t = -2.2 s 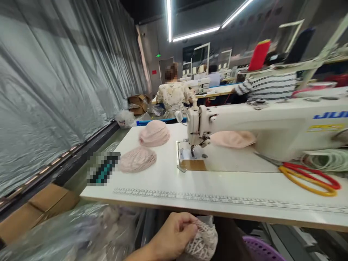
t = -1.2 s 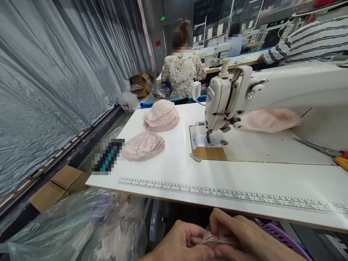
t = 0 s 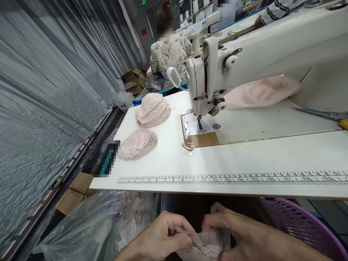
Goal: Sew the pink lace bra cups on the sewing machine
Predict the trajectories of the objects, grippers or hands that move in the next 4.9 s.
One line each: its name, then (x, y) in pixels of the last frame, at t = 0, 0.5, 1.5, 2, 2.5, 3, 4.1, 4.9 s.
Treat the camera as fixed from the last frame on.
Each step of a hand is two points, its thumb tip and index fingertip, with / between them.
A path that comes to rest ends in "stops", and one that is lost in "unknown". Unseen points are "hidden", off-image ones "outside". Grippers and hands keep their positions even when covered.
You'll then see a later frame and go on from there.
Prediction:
pink lace bra cup with mesh lining: (204, 248) (202, 247) (205, 255) (208, 255) (190, 219) (209, 232) (218, 249) (221, 257)
left hand: (197, 238)/(200, 243) outside/(202, 247) (198, 257)/(201, 254) outside/(205, 253) (190, 208)/(188, 208) (209, 259)/(204, 230) outside/(211, 260) outside/(217, 260)
right hand: outside/(210, 244) (212, 240)/(220, 254) outside (225, 250)/(223, 252) (197, 235)/(184, 219) (211, 233)/(212, 244) (222, 249)/(225, 255) (221, 255)/outside

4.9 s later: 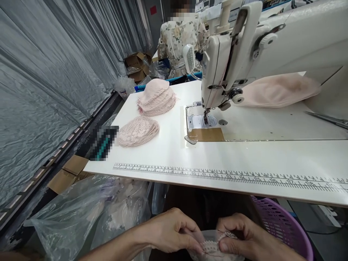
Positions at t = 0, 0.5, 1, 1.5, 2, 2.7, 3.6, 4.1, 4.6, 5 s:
pink lace bra cup with mesh lining: (212, 246) (212, 244) (212, 248) (212, 246) (209, 247) (205, 246) (207, 249) stops
left hand: (203, 253)/(207, 249) (200, 250)/(205, 248) (196, 251)/(205, 250) (199, 260)/(207, 248) (195, 257)/(203, 246) (197, 257)/(199, 247) (206, 260)/(201, 253) (207, 259)/(203, 254) (203, 260)/(201, 255) (204, 258)/(201, 255)
right hand: (213, 245)/(224, 253) (213, 242)/(223, 249) (220, 242)/(230, 252) (216, 241)/(230, 253) (212, 245)/(225, 253) (208, 243)/(218, 253) (212, 244)/(220, 259) (210, 241)/(217, 258) (218, 250)/(220, 244) (208, 245)/(217, 252)

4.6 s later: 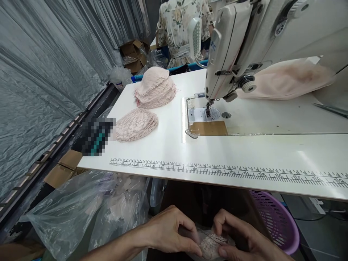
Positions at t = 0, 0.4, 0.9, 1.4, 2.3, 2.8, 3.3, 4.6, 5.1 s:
left hand: (204, 256)/(202, 250) (205, 254)/(201, 251) (207, 250)/(203, 247) (211, 260)/(204, 239) (215, 257)/(203, 246) (214, 256)/(199, 245) (212, 252)/(198, 244) (205, 246)/(205, 245) (196, 248)/(201, 250)
right hand: (219, 246)/(221, 239) (210, 243)/(218, 248) (208, 229)/(219, 237) (206, 233)/(211, 229) (205, 237)/(212, 246) (212, 235)/(214, 248) (207, 237)/(210, 241) (209, 232)/(215, 243) (217, 231)/(226, 245)

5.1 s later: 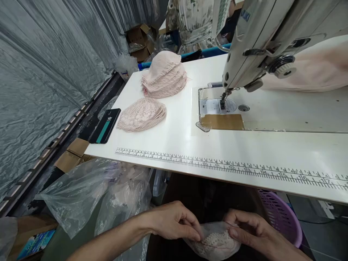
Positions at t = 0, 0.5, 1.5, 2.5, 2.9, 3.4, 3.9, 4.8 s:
pink lace bra cup with mesh lining: (215, 241) (215, 242) (215, 243) (217, 248) (217, 249) (218, 246) (221, 248) (220, 239)
left hand: (201, 241)/(206, 243) (207, 259)/(212, 242) (202, 244)/(204, 241) (197, 252)/(207, 249) outside/(213, 248) outside/(216, 246) outside/(216, 248) (222, 252)/(217, 244)
right hand: (225, 227)/(232, 241) (221, 233)/(230, 243) (224, 243)/(233, 247) (232, 247)/(238, 257) (228, 248)/(234, 257) (224, 246)/(231, 257) (227, 251)/(238, 252) (223, 237)/(230, 243)

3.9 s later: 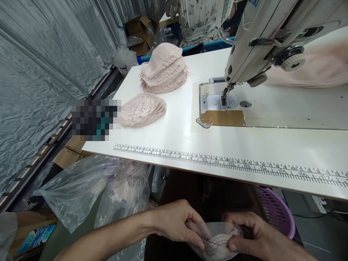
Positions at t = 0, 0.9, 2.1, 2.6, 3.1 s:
pink lace bra cup with mesh lining: (218, 242) (218, 234) (214, 237) (217, 234) (219, 234)
left hand: (208, 256)/(214, 242) (220, 246)/(214, 238) (216, 259)/(208, 244) (222, 248)/(210, 239) (231, 251)/(218, 233)
right hand: (224, 245)/(235, 246) (220, 232)/(228, 237) (220, 234)/(225, 243) (220, 240)/(225, 248) (222, 233)/(231, 249)

